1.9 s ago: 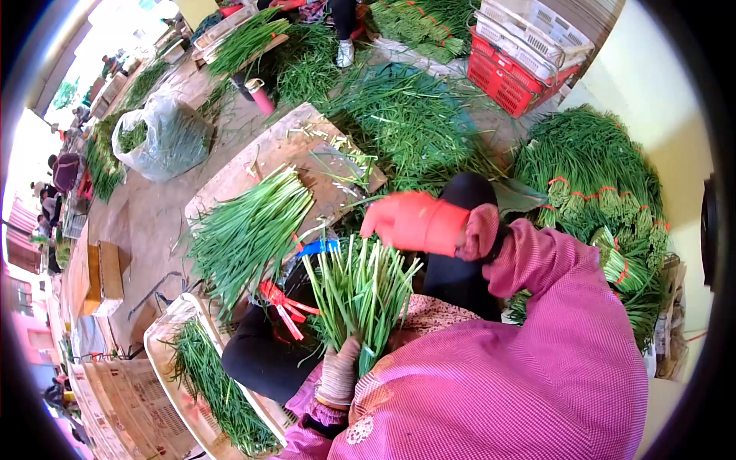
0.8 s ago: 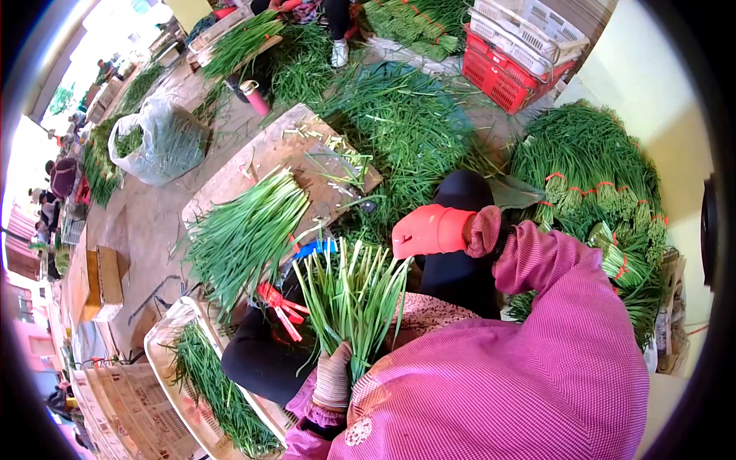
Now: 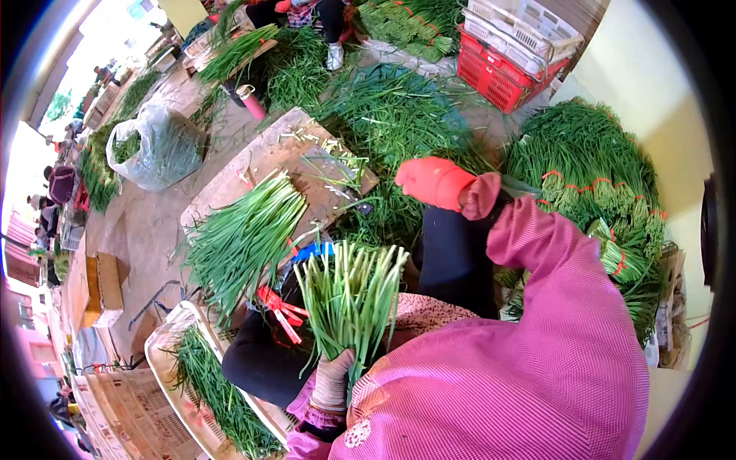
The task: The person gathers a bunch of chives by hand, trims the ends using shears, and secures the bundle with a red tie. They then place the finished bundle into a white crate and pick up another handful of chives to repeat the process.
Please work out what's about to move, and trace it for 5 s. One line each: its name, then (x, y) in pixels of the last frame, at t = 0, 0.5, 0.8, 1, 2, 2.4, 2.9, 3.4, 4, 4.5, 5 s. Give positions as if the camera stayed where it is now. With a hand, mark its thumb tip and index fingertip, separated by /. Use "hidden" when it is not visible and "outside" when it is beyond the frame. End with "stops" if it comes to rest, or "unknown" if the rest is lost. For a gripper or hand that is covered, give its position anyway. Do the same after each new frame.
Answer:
bunch of green chives: (348, 313) (336, 317) (333, 318) (334, 316) (351, 315) (351, 321) (336, 321) (312, 311) (318, 309) (309, 307) (317, 303)
left hand: (353, 348)/(347, 330) (346, 357)/(355, 335) (354, 361)/(361, 339) (356, 361)/(355, 334) (371, 361)/(362, 326) (357, 371)/(354, 334) (344, 374)/(345, 335) (328, 357)/(333, 330) (340, 350)/(349, 330) (312, 335)/(344, 339) (310, 330)/(343, 325)
right hand: (401, 191)/(398, 186) (355, 276)/(359, 278) (351, 247)/(358, 258) (361, 183)/(362, 196) (351, 249)/(351, 242) (342, 242)/(344, 277) (357, 221)/(352, 223) (339, 265)/(344, 277) (350, 258)/(338, 254) (329, 288)/(340, 254) (324, 285)/(339, 273)

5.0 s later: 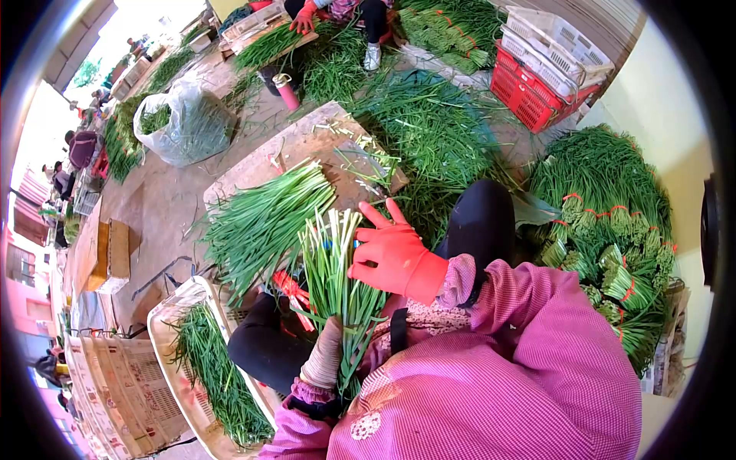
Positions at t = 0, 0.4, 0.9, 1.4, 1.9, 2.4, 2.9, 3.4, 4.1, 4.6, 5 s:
bunch of green chives: (342, 290) (352, 287) (348, 292) (354, 295) (361, 299) (372, 299) (365, 295) (358, 297) (375, 301) (376, 303) (382, 305)
left hand: (332, 315)/(363, 315) (327, 315)/(360, 322) (359, 327)/(363, 321) (360, 331)/(362, 328) (366, 335)/(367, 327) (370, 340)/(372, 335) (368, 334)/(373, 325) (367, 335)/(369, 327) (378, 337)/(380, 330) (380, 344)/(379, 336) (382, 344)/(379, 329)
right hand: (352, 271)/(368, 263) (388, 179)/(393, 179) (364, 251)/(372, 237) (411, 168)/(417, 166) (378, 238)/(377, 235) (382, 250)/(375, 248) (392, 220)/(388, 217) (376, 261)/(379, 257) (380, 236)/(364, 229) (413, 156)/(418, 148) (386, 251)/(392, 253)

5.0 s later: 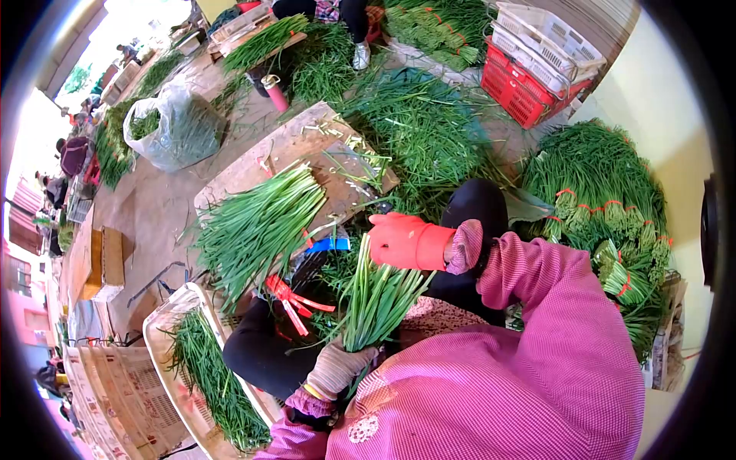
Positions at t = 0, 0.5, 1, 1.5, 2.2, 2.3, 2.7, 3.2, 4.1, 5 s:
bunch of green chives: (375, 308) (375, 310) (373, 312) (370, 314) (368, 317) (369, 316) (366, 304) (371, 310) (330, 283) (369, 285)
left hand: (376, 348)/(373, 332) (375, 348)/(370, 329) (373, 349)/(368, 327) (370, 353)/(369, 338) (367, 352)/(366, 343) (367, 353)/(367, 342) (366, 348)/(366, 335) (366, 350)/(368, 336) (339, 320)/(341, 320) (305, 323)/(283, 287)
right hand: (378, 254)/(384, 256) (376, 270)/(375, 252) (377, 266)/(378, 256) (397, 214)/(399, 209) (383, 253)/(375, 248) (384, 252)/(382, 250) (402, 187)/(400, 185) (365, 205)/(366, 222) (378, 260)/(362, 277) (356, 213)/(335, 223)

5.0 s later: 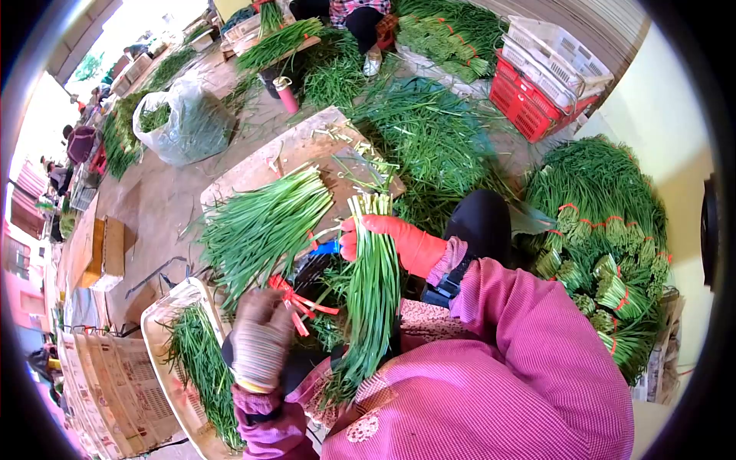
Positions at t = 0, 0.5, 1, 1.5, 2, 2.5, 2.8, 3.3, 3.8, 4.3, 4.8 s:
left hand: (309, 322)/(289, 285) (396, 289)/(370, 254) (385, 289)/(367, 263) (372, 299)/(345, 259) (381, 307)/(366, 279) (384, 308)/(350, 274) (386, 306)/(359, 274) (390, 310)/(357, 274) (400, 312)/(363, 276) (389, 315)/(375, 285) (394, 318)/(379, 288)
right hand: (365, 216)/(344, 226) (351, 232)/(337, 215) (382, 176)/(385, 154) (412, 171)/(418, 176) (426, 154)/(427, 151) (384, 252)/(393, 245) (393, 224)/(393, 218) (391, 254)/(392, 247) (388, 258)/(386, 249) (391, 238)/(386, 231) (405, 178)/(407, 170)

